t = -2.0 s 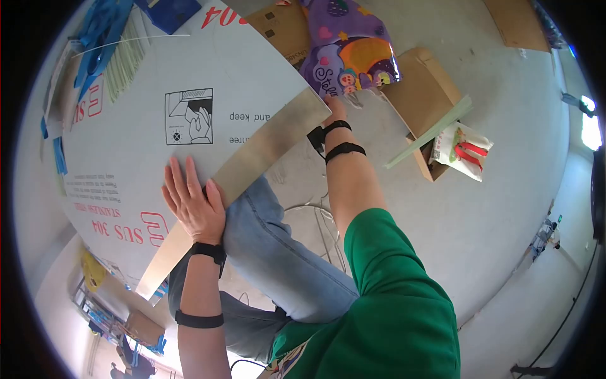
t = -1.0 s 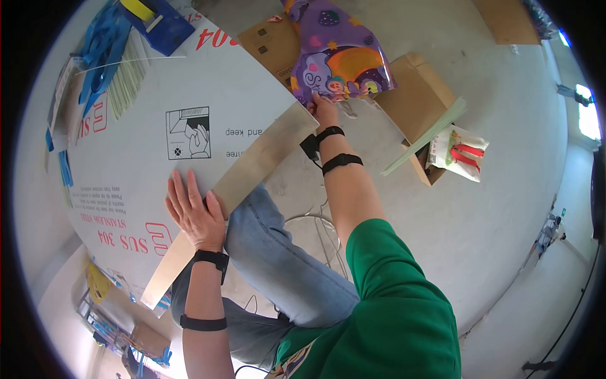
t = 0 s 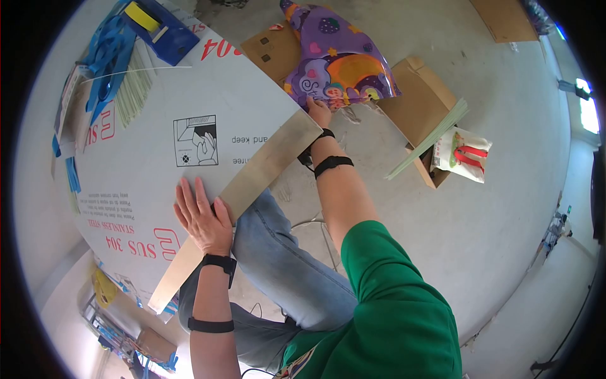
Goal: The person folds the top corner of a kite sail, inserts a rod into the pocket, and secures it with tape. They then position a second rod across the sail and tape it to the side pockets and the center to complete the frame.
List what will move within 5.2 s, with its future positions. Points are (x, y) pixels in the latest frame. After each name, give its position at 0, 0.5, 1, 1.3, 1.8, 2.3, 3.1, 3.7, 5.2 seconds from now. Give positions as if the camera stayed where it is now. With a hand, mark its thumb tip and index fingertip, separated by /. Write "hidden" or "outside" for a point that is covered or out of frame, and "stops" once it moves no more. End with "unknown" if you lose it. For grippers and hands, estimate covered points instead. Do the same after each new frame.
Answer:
purple cartoon kite sail: (339, 62) (333, 59) (305, 36) (316, 3) outside outside outside outside outside
left hand: (215, 199)/(196, 177) (214, 199)/(194, 178) (214, 200)/(193, 179) (213, 203)/(191, 183) (157, 326)/(169, 297) outside outside outside outside
right hand: (309, 98)/(310, 103) (307, 81)/(307, 86) (314, 55)/(306, 55) (357, 28)/(331, 12) outside outside unknown

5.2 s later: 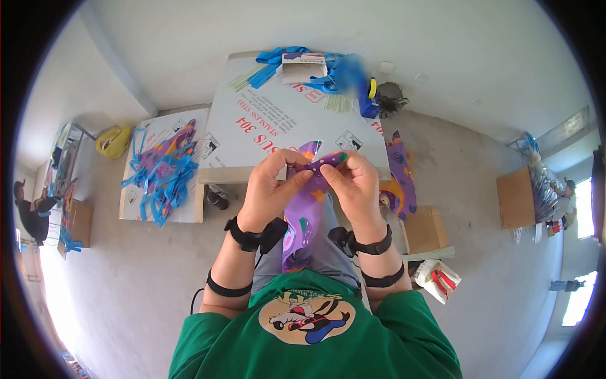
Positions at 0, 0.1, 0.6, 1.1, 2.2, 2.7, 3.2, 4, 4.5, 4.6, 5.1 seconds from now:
purple cartoon kite sail: (303, 208) (302, 209) (303, 209) (302, 211) (300, 169) (286, 127) (290, 127) (288, 136) (271, 144) (271, 145) (274, 150)
left hand: (307, 175)/(305, 162) (308, 176)/(305, 164) (308, 175)/(314, 157) (311, 179)/(311, 169) (230, 127)/(228, 123) (173, 129)/(172, 129) (187, 132)/(186, 135) (284, 158)/(276, 147) (271, 154)/(261, 142) (273, 157)/(260, 144) (270, 160)/(265, 150)
right hand: (322, 166)/(328, 170) (321, 167)/(328, 170) (318, 168)/(331, 172) (317, 172)/(334, 177) (370, 128)/(369, 129) (412, 129)/(415, 124) (398, 142)/(400, 139) (342, 159)/(346, 146) (314, 176)/(315, 162) (312, 182)/(314, 168) (306, 174)/(310, 162)

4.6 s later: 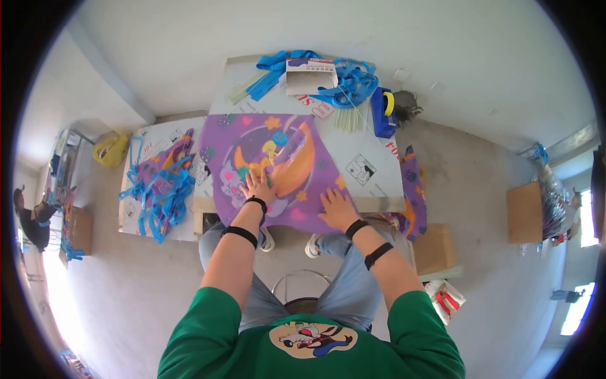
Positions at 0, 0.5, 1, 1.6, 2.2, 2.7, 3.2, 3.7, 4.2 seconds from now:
purple cartoon kite sail: (273, 171) (278, 178) (291, 187) (293, 180) stops
left hand: (276, 184)/(262, 169) (272, 190)/(266, 176) (288, 199)/(285, 182) (282, 188)/(284, 171) (294, 197)/(293, 180) (299, 198)/(303, 183) (302, 189)/(302, 174) stops
right hand: (319, 216)/(322, 199) (313, 207)/(317, 194) (319, 192)/(320, 176) (326, 186)/(331, 167) (306, 201)/(307, 182) (307, 206)/(311, 189) (305, 205)/(310, 186) (328, 201)/(338, 185) (320, 194)/(331, 177)

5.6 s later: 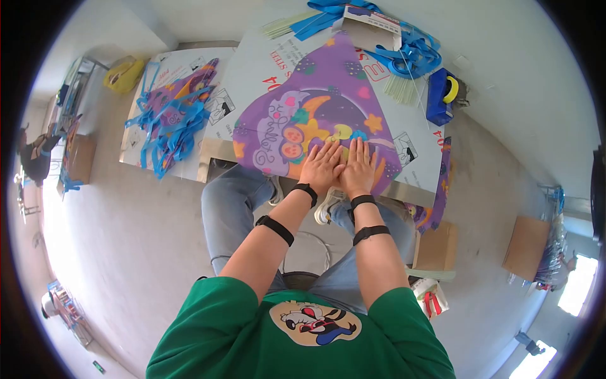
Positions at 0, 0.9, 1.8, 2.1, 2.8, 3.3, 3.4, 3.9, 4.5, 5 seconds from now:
long thin pale rod: hidden hidden hidden hidden hidden (280, 43) (283, 44) (314, 78) (394, 113) (384, 110)
left hand: (341, 166)/(341, 147) (252, 137)/(242, 119) (264, 129)/(253, 110) (302, 137)/(298, 116) (325, 145)/(321, 121) (278, 50)/(270, 50) (278, 52)/(270, 52) (289, 111)/(291, 114) (361, 66)/(357, 66) (366, 36)/(368, 34)
right hand: (343, 160)/(356, 140) (343, 157)/(356, 140) (343, 157)/(357, 140) (343, 158)/(357, 140) (345, 146)/(359, 128) (344, 146)/(357, 128) (344, 146)/(358, 129) (351, 136)/(365, 123) (390, 116)/(384, 116) (379, 113)/(372, 115)

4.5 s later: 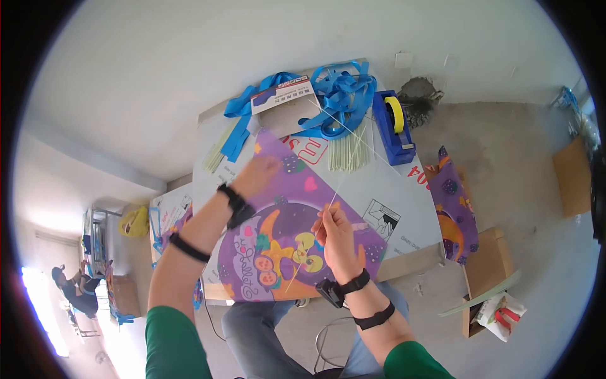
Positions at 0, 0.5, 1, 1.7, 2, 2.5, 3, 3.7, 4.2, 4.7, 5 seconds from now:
long thin pale rod: (330, 204) (324, 201) (328, 201) (326, 204) (364, 238) outside outside outside (307, 373) (301, 292) (299, 264)
tiny rod connector: hidden hidden hidden (245, 158) (204, 272) outside outside outside (286, 374) (297, 294) (305, 263)
left hand: (277, 171)/(276, 171) (288, 114)/(290, 109) (290, 110)/(291, 108) (242, 155)/(245, 159) (203, 275)/(206, 274) outside outside outside (283, 375)/(282, 378) (293, 298)/(294, 295) (303, 269)/(305, 263)
right hand: (327, 211)/(320, 215) (319, 211)/(313, 216) (322, 211)/(316, 216) (317, 216)/(314, 220) (335, 255)/(333, 258) outside outside outside (307, 369)/(305, 360) (392, 261)/(396, 257) (379, 244)/(380, 245)

